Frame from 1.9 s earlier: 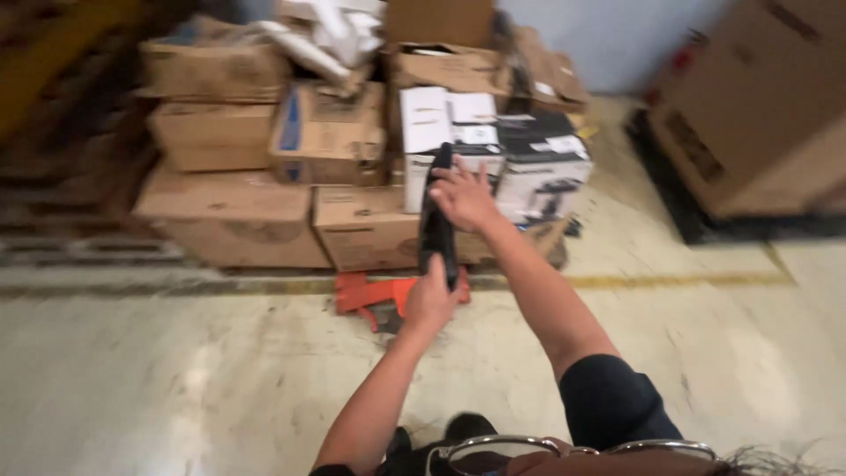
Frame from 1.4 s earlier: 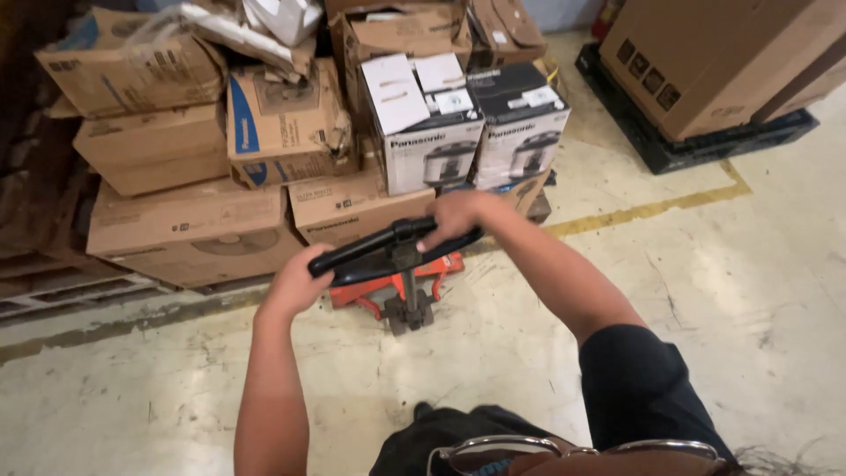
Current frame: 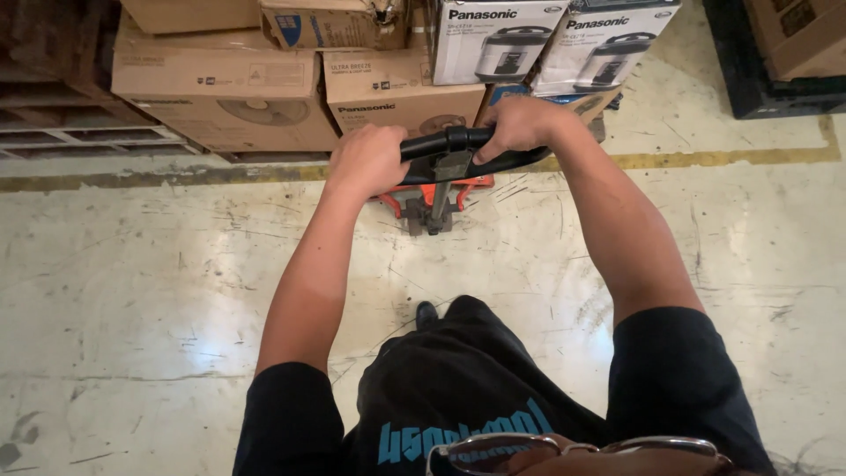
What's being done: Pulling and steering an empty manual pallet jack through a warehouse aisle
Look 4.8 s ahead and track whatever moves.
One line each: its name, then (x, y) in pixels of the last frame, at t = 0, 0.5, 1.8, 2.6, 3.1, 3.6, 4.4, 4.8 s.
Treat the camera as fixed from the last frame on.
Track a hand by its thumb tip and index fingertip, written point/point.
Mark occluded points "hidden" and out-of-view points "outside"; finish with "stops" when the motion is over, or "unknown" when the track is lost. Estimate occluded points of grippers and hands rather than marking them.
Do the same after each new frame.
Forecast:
red manual pallet jack with black handle: (430, 189) (435, 187) (469, 284) outside outside outside outside outside
left hand: (406, 165)/(402, 143) (402, 167)/(398, 153) (473, 458)/(460, 448) outside outside outside outside outside
right hand: (474, 166)/(486, 148) (471, 166)/(493, 152) (520, 457)/(529, 442) outside outside outside outside outside

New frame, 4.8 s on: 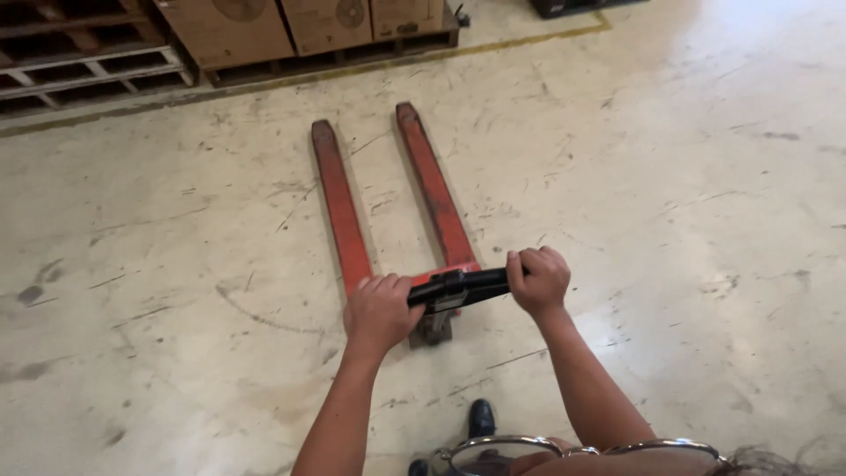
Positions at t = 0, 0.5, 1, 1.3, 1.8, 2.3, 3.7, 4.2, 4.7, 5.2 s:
red manual pallet jack with black handle: (420, 279) (399, 336) (445, 385) (437, 401) (359, 388) (254, 378) outside outside outside outside
left hand: (420, 303)/(406, 291) (484, 422)/(468, 368) (547, 437)/(524, 389) (531, 402)/(498, 367) (406, 394)/(372, 362) (215, 379)/(196, 342) outside outside outside outside
right hand: (511, 251)/(521, 274) (558, 328)/(552, 337) (547, 301)/(540, 303) (475, 267)/(474, 267) (368, 258)/(373, 261) (239, 241)/(248, 241) outside/(7, 103) outside/(4, 49) outside/(24, 9) outside

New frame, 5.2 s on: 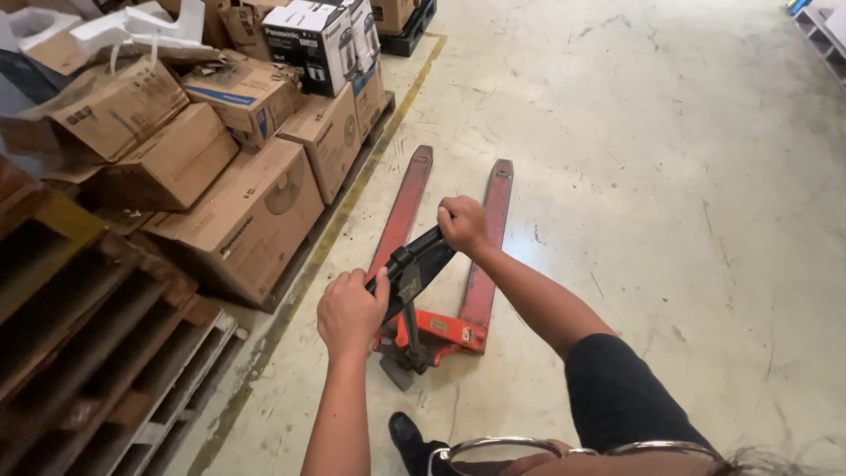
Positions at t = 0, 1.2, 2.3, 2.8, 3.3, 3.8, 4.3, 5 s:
red manual pallet jack with black handle: (434, 324) (327, 139) (415, 36) (444, 4) outside outside outside outside
left hand: (385, 276)/(367, 286) (310, 103)/(301, 106) outside/(394, 1) outside outside outside outside outside
right hand: (437, 210)/(443, 216) (372, 104)/(377, 117) (435, 8)/(438, 17) outside outside outside outside outside

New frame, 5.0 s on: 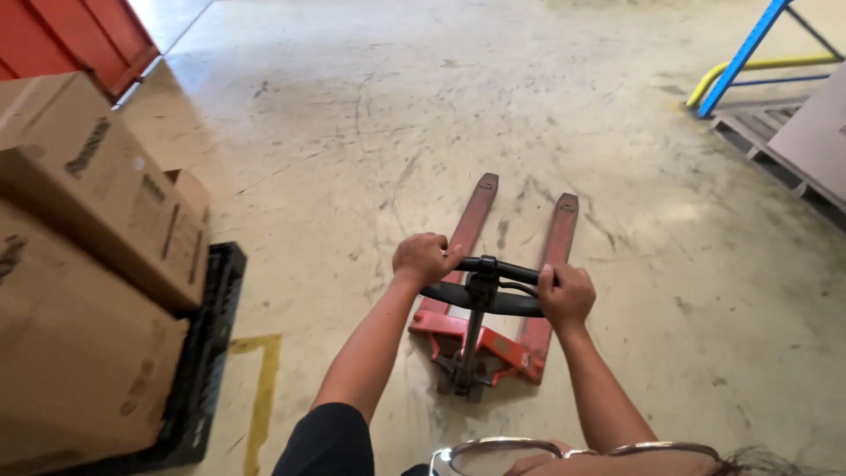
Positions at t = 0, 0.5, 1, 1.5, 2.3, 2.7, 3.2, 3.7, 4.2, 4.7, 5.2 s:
red manual pallet jack with black handle: (478, 337) (487, 212) (510, 143) (531, 92) (546, 38) (558, 20) (563, 1) outside outside outside outside
left hand: (462, 249)/(443, 251) (488, 146)/(474, 154) (515, 84)/(504, 95) (535, 44)/(520, 58) outside/(543, 7) outside outside outside outside outside outside
right hand: (546, 267)/(553, 283) (552, 164)/(556, 178) (570, 102)/(572, 114) (578, 57)/(580, 68) (592, 11)/(592, 19) outside/(595, 2) outside outside outside outside outside

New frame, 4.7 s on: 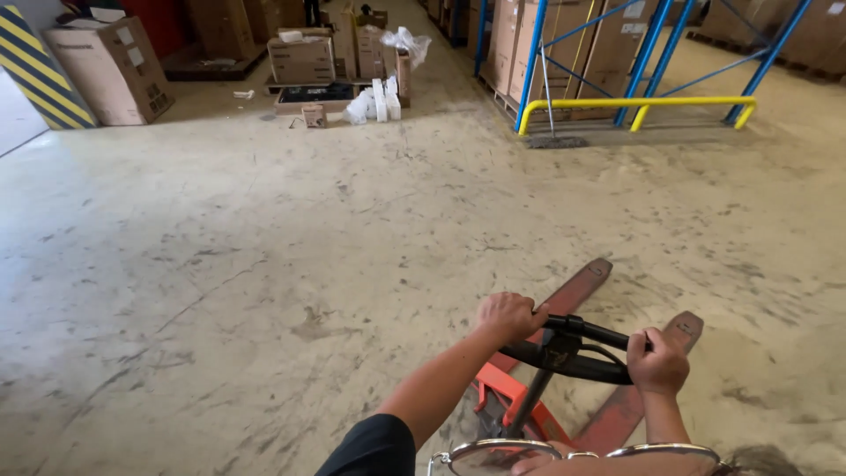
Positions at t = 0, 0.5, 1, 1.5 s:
red manual pallet jack with black handle: (529, 403) (536, 304) (563, 237) (572, 195)
left hand: (549, 305)/(522, 326) (557, 221)/(534, 241) (569, 168)/(551, 185) (588, 134)/(572, 149)
right hand: (644, 332)/(639, 344) (637, 253)/(632, 269) (633, 196)/(630, 212) (643, 165)/(640, 181)

